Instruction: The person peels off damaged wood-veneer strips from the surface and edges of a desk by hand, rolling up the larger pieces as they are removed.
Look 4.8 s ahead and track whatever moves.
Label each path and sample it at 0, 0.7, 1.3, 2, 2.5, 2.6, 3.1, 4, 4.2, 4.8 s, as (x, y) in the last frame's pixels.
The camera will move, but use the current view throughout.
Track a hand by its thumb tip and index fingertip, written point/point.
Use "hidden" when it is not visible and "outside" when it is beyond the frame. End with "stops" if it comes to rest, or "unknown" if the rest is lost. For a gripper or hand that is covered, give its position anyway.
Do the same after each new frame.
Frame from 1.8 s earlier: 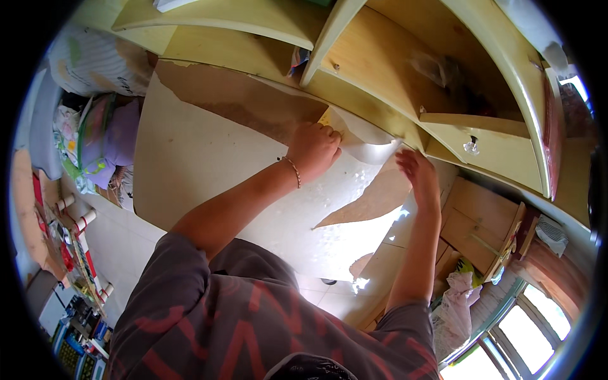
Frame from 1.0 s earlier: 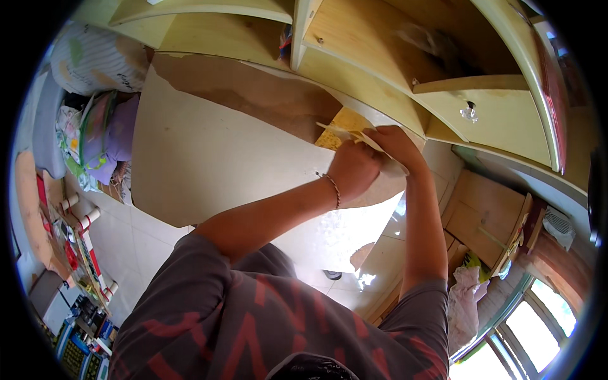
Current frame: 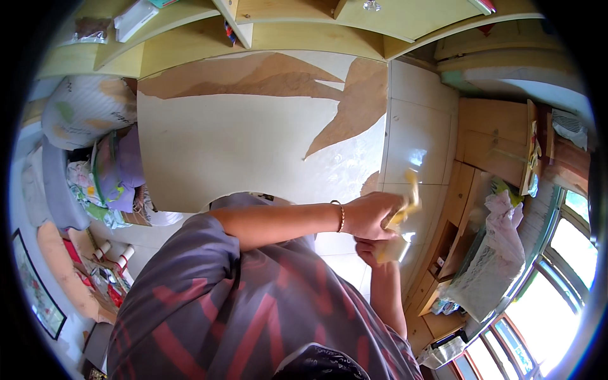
wide torn veneer strip: (401, 220) (380, 203) (421, 184) (402, 141) (400, 164) (395, 168) (383, 173) stops
left hand: (393, 235)/(403, 208) (366, 238)/(362, 222) (317, 205)/(303, 206) (251, 161)/(246, 177) (281, 164)/(280, 168) (280, 167)/(278, 171) (325, 178)/(322, 180) (332, 169)/(336, 169) (330, 161)/(340, 170) (323, 143)/(344, 171)
right hand: (384, 218)/(378, 218) (383, 205)/(385, 193) (437, 179)/(444, 178) (422, 153)/(426, 152) (422, 173)/(432, 174) (422, 171)/(432, 172) (395, 172)/(412, 169) (337, 202)/(345, 197) (334, 192)/(341, 187) (340, 177)/(345, 171)

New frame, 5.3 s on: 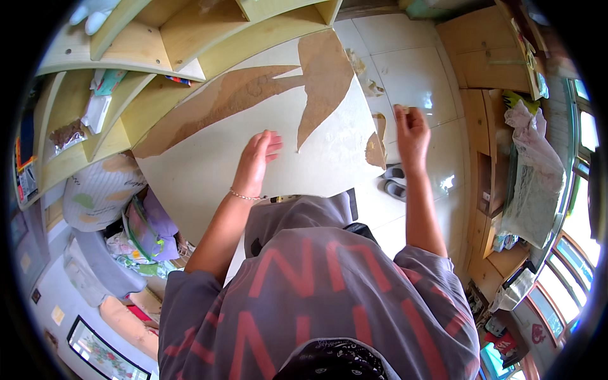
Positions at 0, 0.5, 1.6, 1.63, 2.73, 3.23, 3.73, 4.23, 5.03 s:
small curled veneer scrap: hidden hidden (282, 77) (284, 75) (307, 85) (316, 43) stops
bunch of long veneer strips: hidden hidden hidden hidden hidden hidden (311, 92) (306, 100) (279, 133)
left hand: (265, 132)/(275, 135) (241, 136)/(228, 115) (246, 136)/(232, 116) (246, 136)/(232, 116) (243, 137)/(230, 115) (243, 137)/(230, 116) (243, 136)/(230, 116) (243, 137)/(230, 115) (242, 138)/(232, 124)
right hand: (392, 113)/(396, 115) (365, 88)/(363, 85) (287, 78)/(287, 76) (287, 78)/(288, 75) (316, 91)/(316, 81) (331, 90)/(331, 87) (313, 92)/(314, 92) (309, 97)/(310, 95) (289, 156)/(296, 155)

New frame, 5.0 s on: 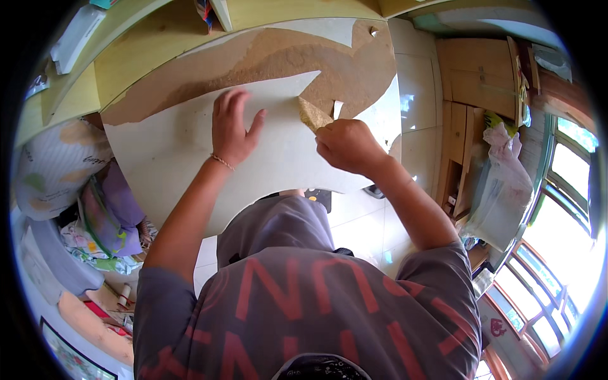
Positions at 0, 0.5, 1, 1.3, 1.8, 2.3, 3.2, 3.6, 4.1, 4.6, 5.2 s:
bunch of long veneer strips: (314, 116) (286, 162) (217, 230) (122, 255) (116, 223) (182, 204) (197, 191) (195, 194) (202, 194) stops
left hand: (265, 113)/(253, 92) (277, 181)/(266, 197) (197, 271)/(200, 277) (122, 309)/(117, 300) (114, 237)/(98, 220) (171, 175)/(177, 177) (192, 154)/(195, 165) (190, 156)/(192, 167) (198, 155)/(199, 166) stops
right hand: (322, 144)/(330, 145) (284, 217)/(287, 212) (208, 308)/(218, 295) (226, 226)/(238, 226) (327, 76)/(327, 73) (321, 75)/(323, 72) (324, 73)/(324, 71) (325, 76)/(327, 72) (325, 78)/(326, 76) (323, 81)/(323, 77) (327, 75)/(327, 74)

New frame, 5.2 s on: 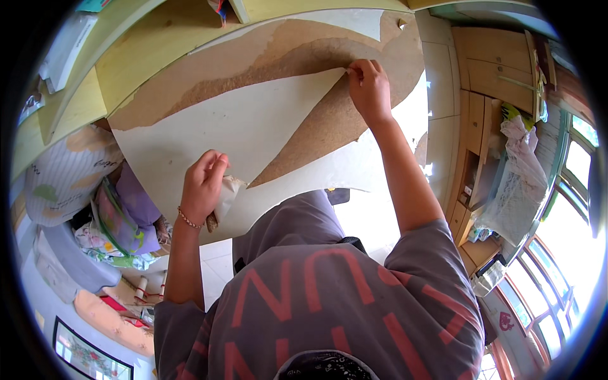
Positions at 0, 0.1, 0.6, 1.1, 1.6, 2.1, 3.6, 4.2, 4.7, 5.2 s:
bunch of long veneer strips: (225, 199) (225, 201) (225, 201) (226, 201) (226, 202) (228, 198) (173, 244) (137, 295) (90, 243) (77, 192)
left hand: (223, 156)/(222, 167) (222, 157)/(221, 168) (223, 160)/(220, 173) (224, 159)/(221, 172) (222, 160)/(219, 172) (226, 156)/(227, 166) (165, 283)/(168, 291) (133, 336)/(138, 339) (48, 274)/(53, 284) (33, 238)/(36, 240)
right hand: (353, 70)/(354, 69) (352, 69)/(353, 68) (350, 68)/(353, 67) (349, 71)/(353, 69) (343, 67)/(354, 70) (324, 100)/(332, 101) (200, 283)/(214, 280) (221, 229)/(230, 223) (200, 226)/(206, 221) (247, 135)/(250, 131)

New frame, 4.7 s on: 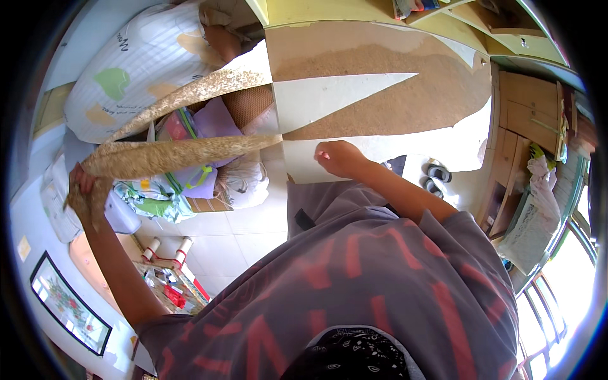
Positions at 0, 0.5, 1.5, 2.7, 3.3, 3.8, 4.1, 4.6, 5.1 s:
bunch of long veneer strips: (152, 152) (154, 98) (175, 128) (171, 138) (205, 147) (256, 136) (174, 171) (177, 167) (180, 170)
left hand: (74, 168)/(74, 182) (71, 123)/(75, 126) (110, 180)/(113, 192) (113, 185)/(117, 197) (189, 173)/(196, 175) (234, 178)/(244, 167) (133, 215)/(137, 202) (140, 202)/(144, 212) (143, 206)/(147, 216)
right hand: (319, 158)/(320, 158) (382, 97)/(382, 96) (418, 79)/(420, 78) (391, 88)/(395, 92) (248, 162)/(260, 162) (201, 232)/(211, 227) (211, 222)/(222, 214) (343, 80)/(344, 78) (342, 82)/(346, 80)

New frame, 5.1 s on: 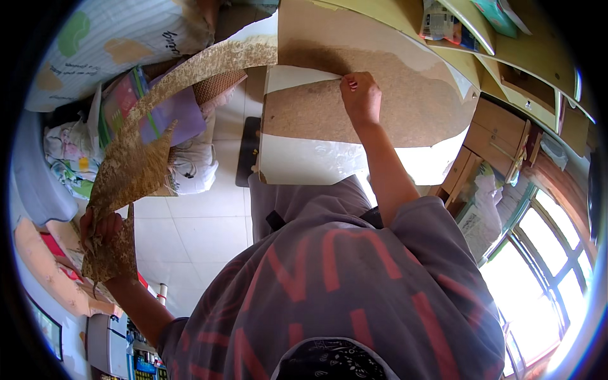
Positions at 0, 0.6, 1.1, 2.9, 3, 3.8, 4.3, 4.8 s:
bunch of long veneer strips: (131, 160) (132, 161) (133, 165) (144, 174) (147, 172) (252, 70) (275, 80) (242, 91)
left hand: (86, 211)/(91, 224) (86, 208)/(93, 221) (91, 210)/(98, 221) (122, 208)/(134, 192) (127, 202)/(139, 188) (282, 85)/(265, 102) (260, 81)/(266, 82) (230, 92)/(233, 89)
right hand: (344, 80)/(348, 80) (345, 83)/(347, 80) (348, 83)/(349, 81) (296, 77)/(301, 86) (292, 76)/(296, 86) (300, 59)/(313, 65) (267, 63)/(253, 31) (270, 50)/(274, 42)

